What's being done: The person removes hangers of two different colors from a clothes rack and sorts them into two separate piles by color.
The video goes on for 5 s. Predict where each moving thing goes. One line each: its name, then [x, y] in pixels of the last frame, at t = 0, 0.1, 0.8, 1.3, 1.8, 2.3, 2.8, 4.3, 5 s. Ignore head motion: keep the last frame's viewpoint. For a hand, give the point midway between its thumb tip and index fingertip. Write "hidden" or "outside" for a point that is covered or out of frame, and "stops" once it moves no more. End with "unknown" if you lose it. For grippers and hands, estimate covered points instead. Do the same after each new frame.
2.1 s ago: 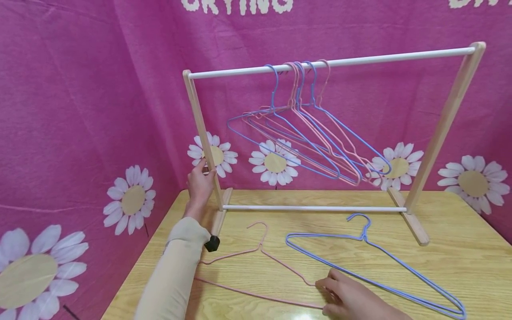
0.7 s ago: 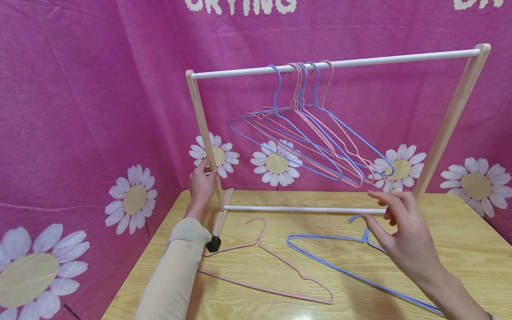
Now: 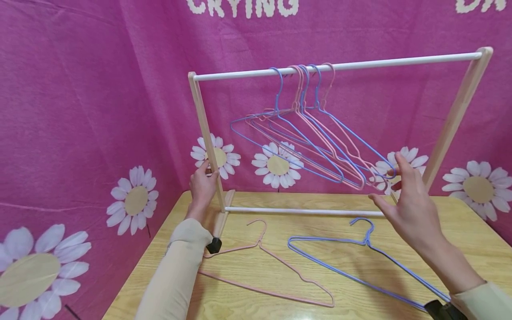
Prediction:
pink wire hanger: [328, 136] [328, 136] [332, 136] [335, 136] [341, 134] [354, 128] [366, 126] [366, 138] [365, 152]
right hand: [381, 176] [378, 174] [376, 169] [375, 170] [380, 168] [396, 167] [411, 170] [413, 185] [408, 195]

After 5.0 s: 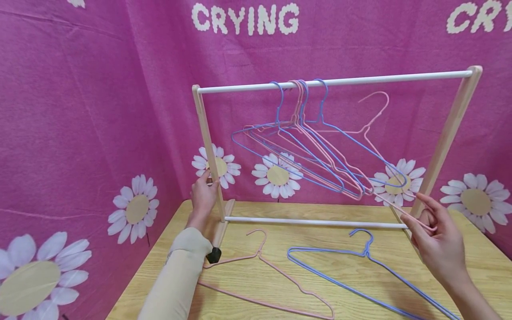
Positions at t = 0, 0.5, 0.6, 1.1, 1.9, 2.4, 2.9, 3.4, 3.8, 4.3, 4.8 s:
pink wire hanger: [362, 163] [337, 161] [334, 161] [316, 176] [285, 228] [263, 256] [261, 274] [261, 278] stops
right hand: [406, 205] [378, 199] [373, 197] [358, 204] [333, 252] [316, 274] [312, 284] [314, 295] [314, 294] [331, 250] [357, 213]

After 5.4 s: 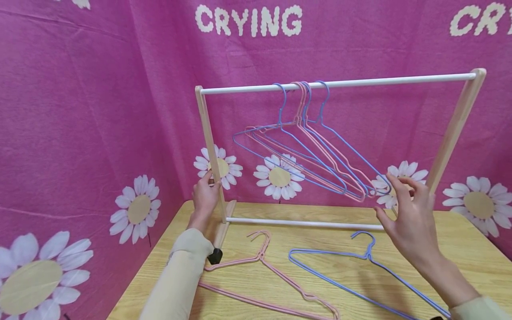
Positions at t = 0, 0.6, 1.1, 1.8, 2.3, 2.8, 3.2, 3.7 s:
blue wire hanger: [324, 149] [323, 150] [324, 150] [339, 144] [362, 141] [381, 152] [387, 172] [380, 202]
right hand: [378, 190] [368, 180] [367, 179] [380, 177] [399, 181] [419, 195] [429, 213] [425, 238]

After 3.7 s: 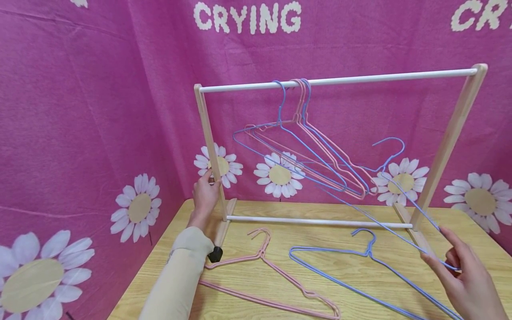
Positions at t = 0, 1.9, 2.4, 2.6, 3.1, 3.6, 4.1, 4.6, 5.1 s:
blue wire hanger: [380, 200] hidden hidden [372, 276] stops

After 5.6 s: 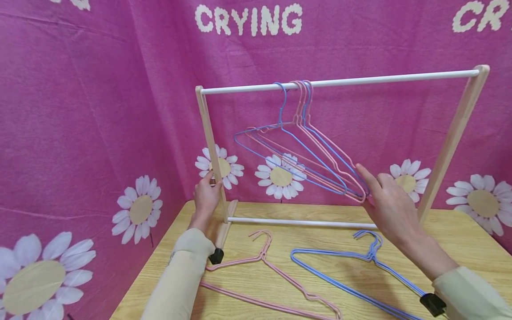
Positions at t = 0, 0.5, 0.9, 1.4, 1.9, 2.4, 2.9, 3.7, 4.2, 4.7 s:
pink wire hanger: [315, 152] [317, 152] [320, 148] [332, 142] [336, 148] [339, 160] [332, 179] [307, 211] [286, 235] [269, 256]
right hand: [359, 182] [360, 180] [362, 180] [373, 178] [378, 188] [382, 201] [376, 216] [350, 244] [334, 263] [321, 279]

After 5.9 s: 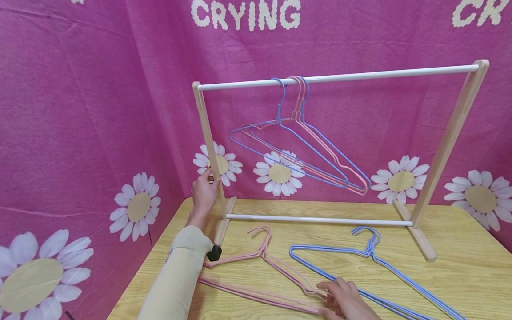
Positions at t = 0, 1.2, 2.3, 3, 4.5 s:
right hand: [317, 291] [347, 227] [366, 190] [358, 184] [354, 176]

